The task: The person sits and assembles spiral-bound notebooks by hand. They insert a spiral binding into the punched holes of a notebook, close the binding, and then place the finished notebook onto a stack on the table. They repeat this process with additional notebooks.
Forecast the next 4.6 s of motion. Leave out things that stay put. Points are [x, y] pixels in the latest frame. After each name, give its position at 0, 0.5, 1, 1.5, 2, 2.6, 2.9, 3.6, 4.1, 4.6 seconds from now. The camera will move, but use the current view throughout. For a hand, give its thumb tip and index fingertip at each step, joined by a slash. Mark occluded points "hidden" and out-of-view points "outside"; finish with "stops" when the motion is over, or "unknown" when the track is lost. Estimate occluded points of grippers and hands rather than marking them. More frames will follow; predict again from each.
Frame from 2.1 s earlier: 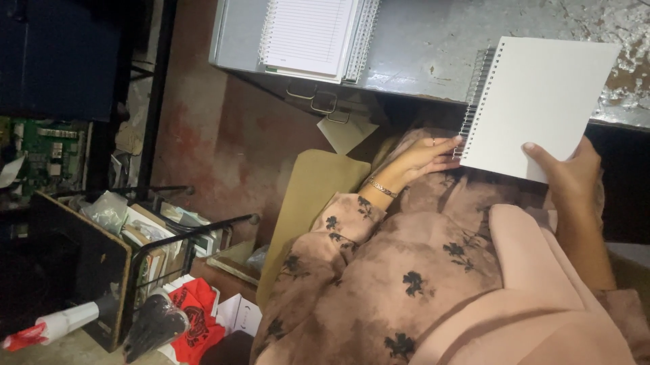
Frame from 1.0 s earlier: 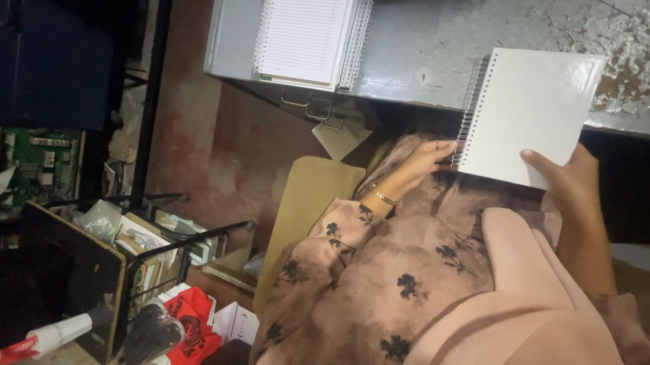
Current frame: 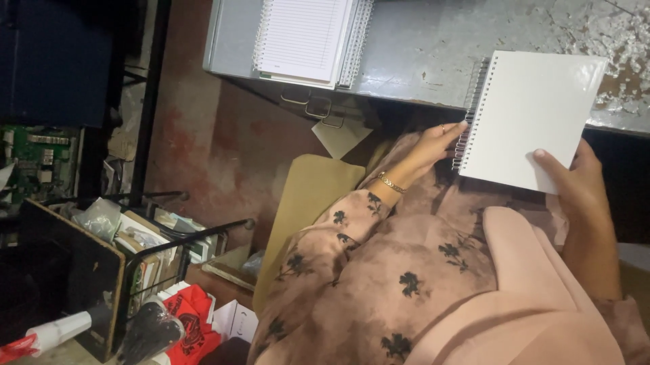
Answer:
white spiral-bound notebook: [528, 120] [526, 135] [526, 139] [526, 143] [527, 145] [525, 156] [528, 158] [526, 159] stops
right hand: [539, 153]/[553, 137] [538, 166]/[553, 147] [537, 171]/[551, 152] [539, 174]/[551, 153] [539, 177]/[550, 159] [548, 167]/[555, 158] [551, 170]/[560, 157] [548, 172]/[557, 159] [548, 173]/[558, 160] [544, 174]/[549, 159]

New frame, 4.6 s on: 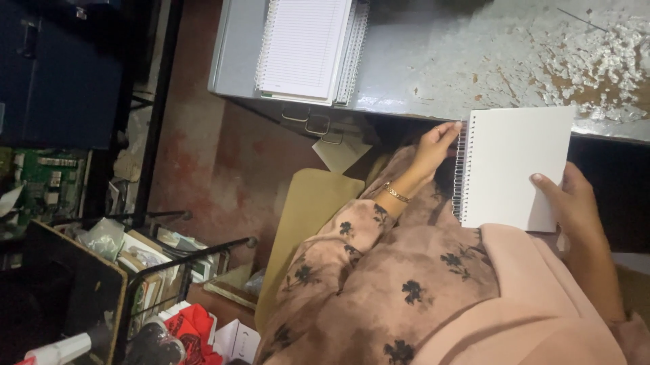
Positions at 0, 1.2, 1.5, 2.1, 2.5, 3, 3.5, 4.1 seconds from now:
white spiral-bound notebook: [514, 167] [511, 166] [510, 169] [523, 161] [540, 145] [546, 140] [557, 135] [546, 136]
left hand: [460, 126]/[463, 124] [456, 118]/[455, 115] [455, 119]/[455, 118] [466, 114]/[469, 108] [482, 102]/[482, 95] [484, 100]/[491, 103] [486, 107]/[493, 113] [480, 129]/[483, 123]
right hand: [536, 178]/[540, 164] [534, 178]/[541, 164] [532, 180]/[540, 169] [545, 174]/[553, 160] [568, 157]/[575, 143] [574, 153]/[582, 147] [584, 152]/[595, 141] [569, 157]/[582, 135]

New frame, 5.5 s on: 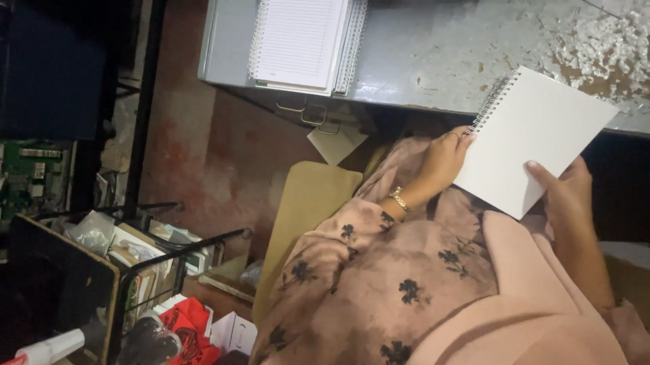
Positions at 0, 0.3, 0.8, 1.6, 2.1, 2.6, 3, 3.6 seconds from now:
white spiral-bound notebook: [531, 140] [532, 139] [535, 142] [528, 149] [521, 156] [498, 136] [452, 118] [365, 88]
left hand: [471, 136]/[468, 127] [474, 144]/[470, 126] [480, 153]/[469, 129] [486, 120]/[473, 103] [447, 114]/[460, 109] [432, 135]/[441, 111] [397, 135]/[399, 108] [307, 111]/[314, 91]
right hand: [531, 165]/[550, 150] [535, 163]/[555, 149] [543, 163]/[561, 147] [539, 171]/[555, 146] [539, 172]/[555, 149] [522, 173]/[497, 178] [542, 117]/[506, 101] [397, 115]/[395, 90]

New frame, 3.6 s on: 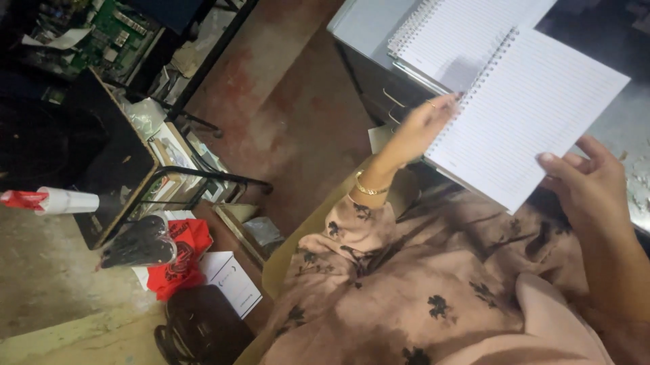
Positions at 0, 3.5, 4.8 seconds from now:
white spiral-bound notebook: [523, 117] [649, 209] [491, 101]
left hand: [454, 110]/[463, 94] [437, 113]/[454, 72] [409, 125]/[412, 117]
right hand: [542, 157]/[549, 133] outside [574, 105]/[558, 84]

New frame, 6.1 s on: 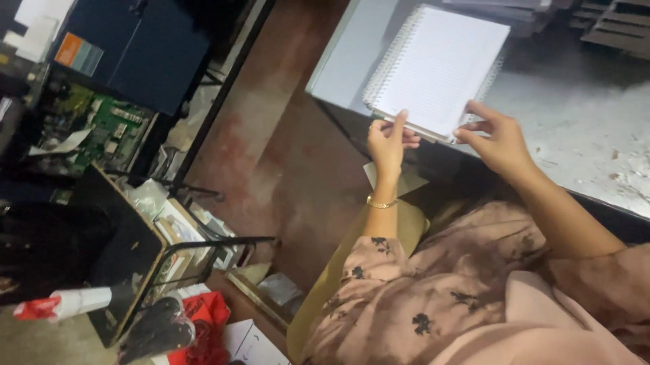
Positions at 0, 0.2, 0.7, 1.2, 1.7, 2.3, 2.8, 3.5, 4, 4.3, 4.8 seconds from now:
white spiral-bound notebook: [440, 71] [439, 69] [441, 68] [462, 75] [469, 212] [465, 112] [448, 71] [440, 75] stops
left hand: [405, 111]/[397, 124] [402, 111]/[400, 123] [409, 111]/[405, 126] [428, 121]/[417, 125] [434, 164]/[438, 152] [356, 112]/[362, 115] [384, 114]/[390, 115] [375, 118]/[382, 118] [372, 122]/[380, 127] [425, 157]/[427, 177] [559, 180]/[588, 181]
right hand: [459, 132]/[463, 106] [456, 132]/[471, 99] [457, 128]/[471, 100] [493, 107]/[491, 101] [568, 177]/[527, 163] [504, 117]/[517, 101] [469, 79]/[490, 80] [540, 69]/[548, 55] unknown

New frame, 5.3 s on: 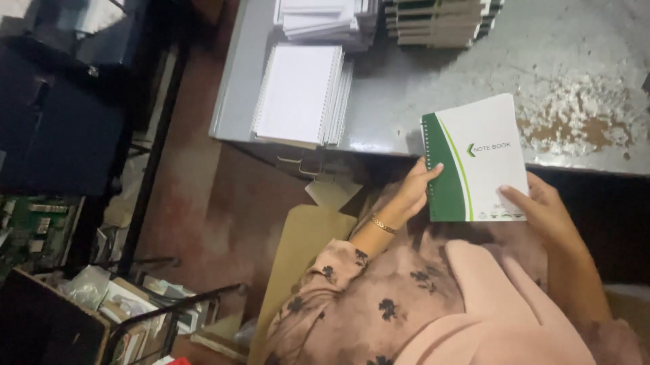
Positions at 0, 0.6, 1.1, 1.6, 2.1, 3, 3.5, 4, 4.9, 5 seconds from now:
block of punched lined pages: [475, 160] [443, 161] [429, 175] [444, 163] [445, 159] [456, 168] [427, 147] [387, 110] stops
green and white notebook covers: [474, 159] [443, 158] [438, 155] [511, 143] [465, 158] [503, 174] [531, 140] [570, 133] [539, 130] [536, 127]
left hand: [442, 166]/[442, 156] [384, 161]/[421, 155] [395, 163]/[409, 160] [424, 158]/[453, 158] [436, 155]/[475, 157] [432, 160]/[442, 161] [402, 148]/[404, 138] [368, 109]/[355, 106] [469, 125]/[469, 117] [468, 129]/[465, 110]
right hand: [504, 190]/[501, 174] [433, 200]/[427, 182] [457, 184]/[461, 190] [558, 168]/[559, 154] [467, 196]/[464, 184] [497, 197]/[493, 168] [567, 174]/[565, 141] [570, 187]/[587, 159] [579, 141]/[594, 132] [581, 147]/[584, 134]

